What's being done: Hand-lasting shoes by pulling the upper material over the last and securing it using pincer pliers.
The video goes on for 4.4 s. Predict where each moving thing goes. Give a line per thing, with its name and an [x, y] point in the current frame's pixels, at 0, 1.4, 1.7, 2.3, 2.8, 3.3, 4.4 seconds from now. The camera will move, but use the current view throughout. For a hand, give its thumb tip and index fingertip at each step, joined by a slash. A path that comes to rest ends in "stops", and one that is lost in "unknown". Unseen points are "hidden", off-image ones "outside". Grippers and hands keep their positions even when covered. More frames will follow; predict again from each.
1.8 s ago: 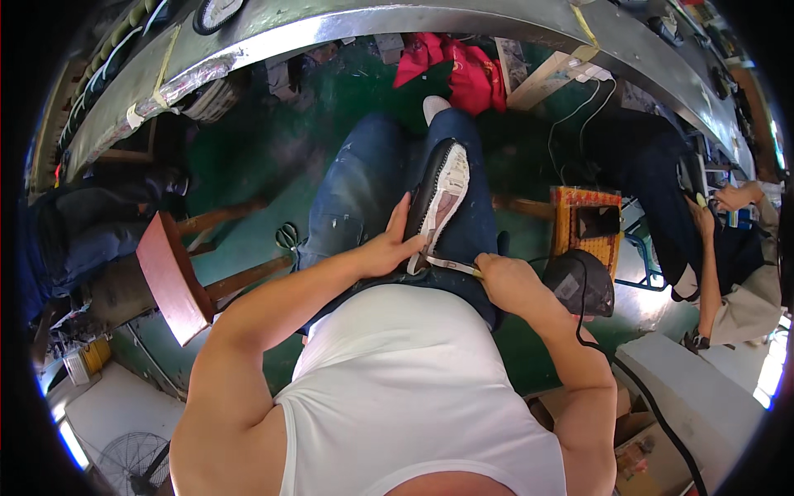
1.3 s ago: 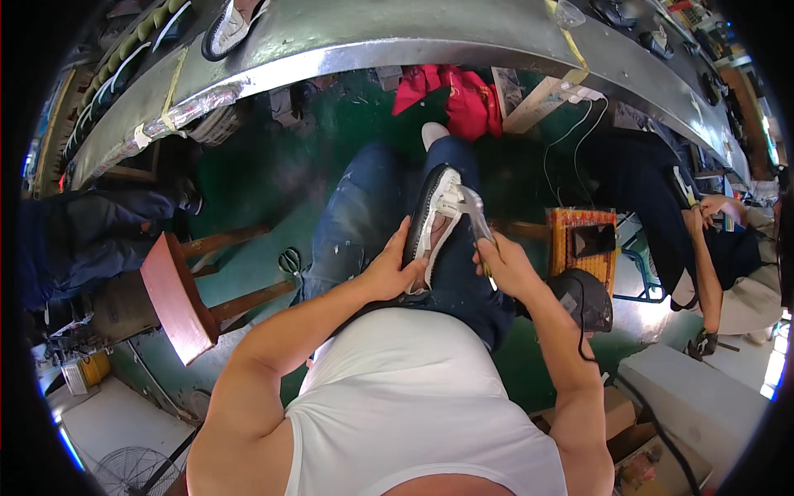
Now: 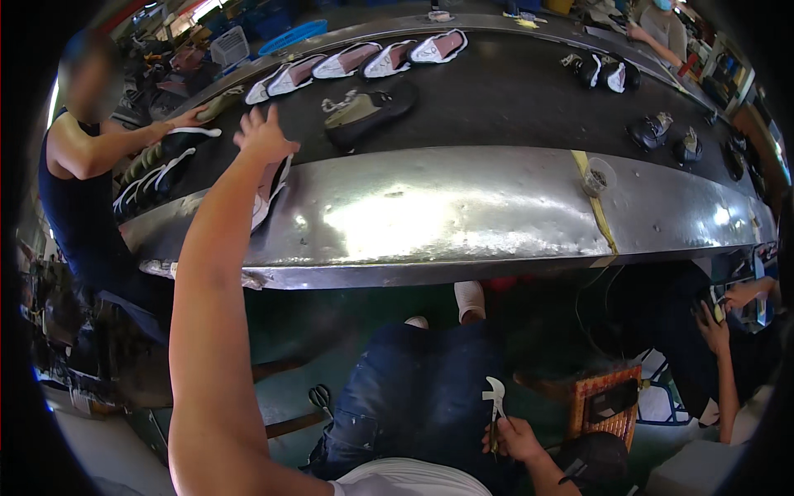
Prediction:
metal lasting pincer pliers: [498, 409] [452, 445] [441, 455] [452, 436] [442, 412] [449, 428] [476, 453]
black loafer on a last: [270, 188] [417, 427] [415, 429] [419, 423] [412, 416] [413, 418] [462, 403]
left hand: [285, 136]/[269, 109] [413, 416]/[409, 378] [409, 424]/[414, 381] [413, 408]/[414, 372] [401, 399]/[404, 366] [400, 391]/[400, 365] [436, 444]/[427, 400]
right hand: [499, 418]/[487, 430] [448, 476]/[448, 457] [446, 479]/[431, 467] [449, 461]/[446, 453] [444, 432]/[447, 419] [448, 458]/[453, 454] [484, 476]/[486, 455]

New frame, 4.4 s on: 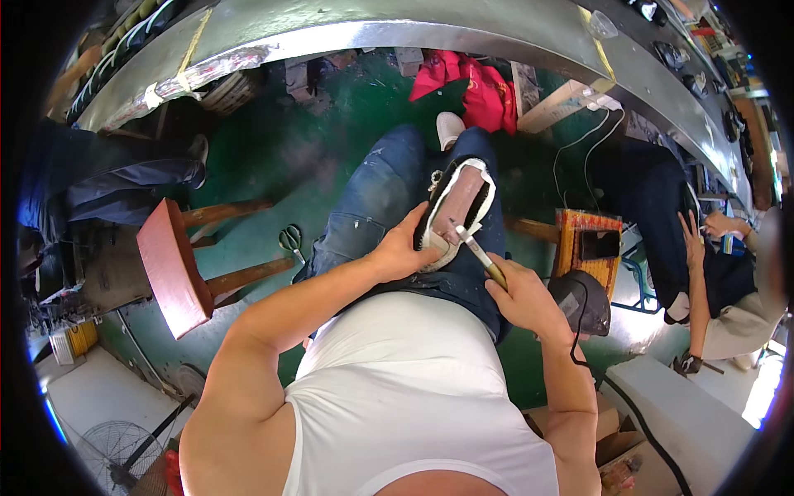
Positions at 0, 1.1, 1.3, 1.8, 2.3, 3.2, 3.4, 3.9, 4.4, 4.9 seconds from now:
metal lasting pincer pliers: [481, 255] [456, 237] [475, 212] [483, 191] [469, 191] [512, 236] [508, 229] [493, 230] [476, 235] [493, 222]
black loafer on a last: [454, 213] [447, 199] [453, 201] [447, 201] [446, 205] [447, 196] [443, 216] [450, 227] [451, 222] [455, 222]
left hand: [431, 252]/[421, 201] [409, 188]/[413, 189] [419, 194]/[419, 188] [445, 221]/[438, 179] [416, 225]/[400, 198] [466, 174]/[462, 109] [449, 221]/[447, 174] [436, 210]/[435, 205] [438, 207]/[434, 209] [435, 174]/[435, 182]
right hand: [491, 283]/[491, 259] [466, 260]/[470, 248] [489, 244]/[494, 212] [488, 216]/[493, 226] [475, 209]/[476, 224] [503, 249]/[497, 250] [498, 260]/[498, 256] [483, 255]/[475, 256] [476, 265]/[472, 263] [499, 248]/[501, 256]

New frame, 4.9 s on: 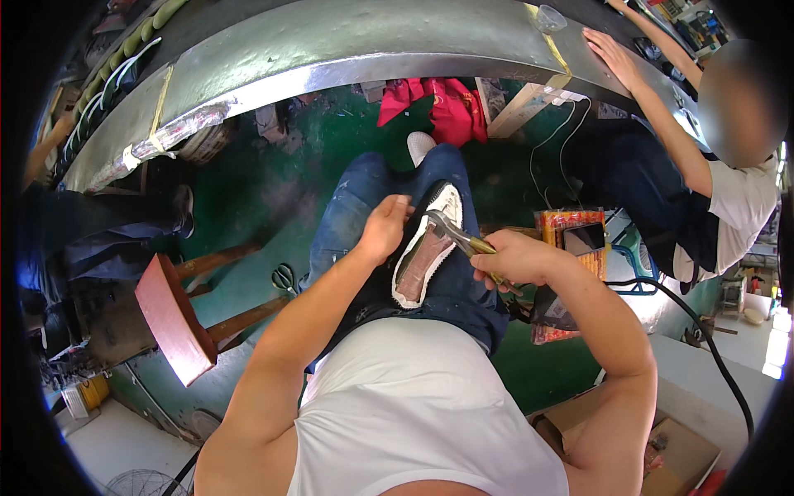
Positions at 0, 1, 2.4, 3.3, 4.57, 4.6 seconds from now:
metal lasting pincer pliers: [464, 239] [436, 249] [451, 249] [467, 264] [446, 271] [446, 269]
left hand: [402, 201]/[406, 207] [409, 209]/[406, 212] [422, 212]/[399, 216] [426, 252]/[402, 211] [417, 269]/[395, 229] [416, 265]/[397, 229]
right hand: [473, 264]/[478, 271] [434, 271]/[439, 281] [456, 269]/[459, 285] [477, 279]/[486, 296] [460, 283]/[466, 293] [457, 290]/[466, 299]

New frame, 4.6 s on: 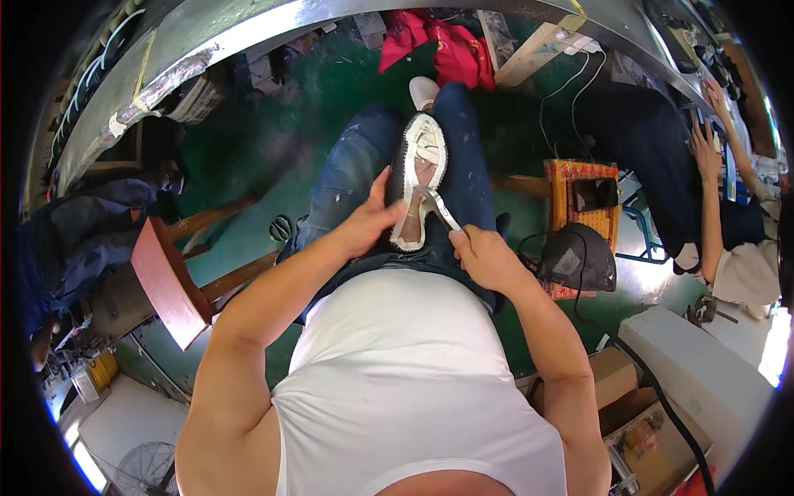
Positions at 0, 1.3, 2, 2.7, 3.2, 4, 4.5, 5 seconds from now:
metal lasting pincer pliers: [444, 213] [465, 194] [482, 152] [478, 137] [475, 125] [443, 190] [444, 194] [475, 193]
black loafer on a last: [419, 182] outside outside outside outside outside outside hidden
black loafer on a last: hidden outside outside outside outside outside outside [376, 159]
black loafer on a last: hidden outside outside outside outside [184, 4] [192, 9] [192, 9]
left hand: [411, 208]/[391, 171] outside outside outside outside outside outside [399, 194]/[357, 108]
right hand: [456, 237]/[466, 247] [477, 198]/[462, 220] [496, 148]/[482, 180] [501, 129]/[490, 149] [492, 125]/[483, 153] [456, 195]/[439, 222] [459, 201]/[439, 225] [463, 230]/[462, 216]

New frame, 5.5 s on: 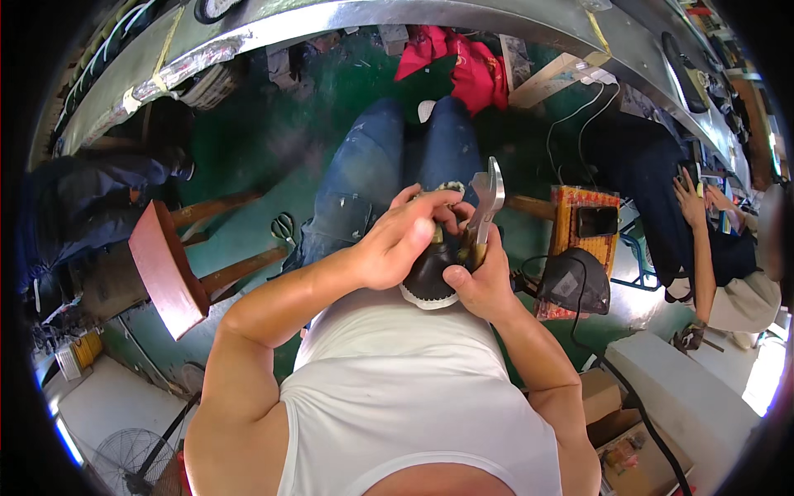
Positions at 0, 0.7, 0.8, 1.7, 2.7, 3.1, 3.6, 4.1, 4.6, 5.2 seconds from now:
metal lasting pincer pliers: [485, 213] [474, 226] [470, 207] [487, 190] [451, 226] [448, 217] [467, 201] [472, 190] [455, 152] [451, 212]
black loafer on a last: [435, 254] [440, 239] [442, 229] [444, 195] [444, 192] [436, 187] [442, 180] [448, 180] [442, 179] [445, 185]
left hand: [432, 238]/[458, 191] [471, 160]/[478, 162] [461, 153]/[469, 149] [424, 175]/[428, 184] [432, 237]/[404, 193] [394, 182]/[408, 188] [412, 181]/[410, 169] [440, 200]/[436, 167] [445, 208]/[438, 164] [420, 226]/[410, 184]
right hand: [442, 272]/[467, 209] [449, 279]/[472, 212] [448, 267]/[470, 189] [454, 217]/[466, 202] [487, 252]/[481, 230] [471, 245]/[474, 235] [485, 223]/[487, 196] [488, 215]/[493, 209] [465, 166]/[478, 174] [465, 232]/[473, 240]

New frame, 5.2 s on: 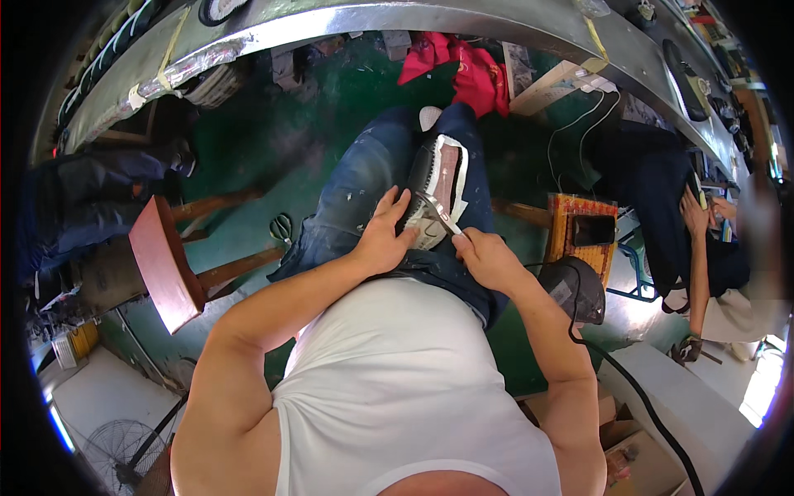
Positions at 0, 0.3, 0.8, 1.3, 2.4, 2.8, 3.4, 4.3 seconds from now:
metal lasting pincer pliers: [444, 218] [486, 224] [493, 219] [465, 221] [462, 218] [485, 175] [481, 182] [454, 247]
black loafer on a last: [437, 191] [440, 188] [425, 202] [442, 201] [434, 201] stops
left hand: [413, 231]/[404, 190] [422, 234]/[414, 173] [455, 173]/[445, 129] [421, 200]/[418, 194] [443, 178]/[441, 167] [447, 180]/[437, 172] [448, 182]/[436, 175] [445, 197]/[434, 184]
right hand: [457, 238]/[465, 246] [477, 252]/[472, 243] [478, 250]/[476, 237] [476, 255]/[475, 239] [464, 239]/[450, 246] [489, 189]/[480, 201] [482, 200]/[489, 221] [466, 269]/[478, 262]

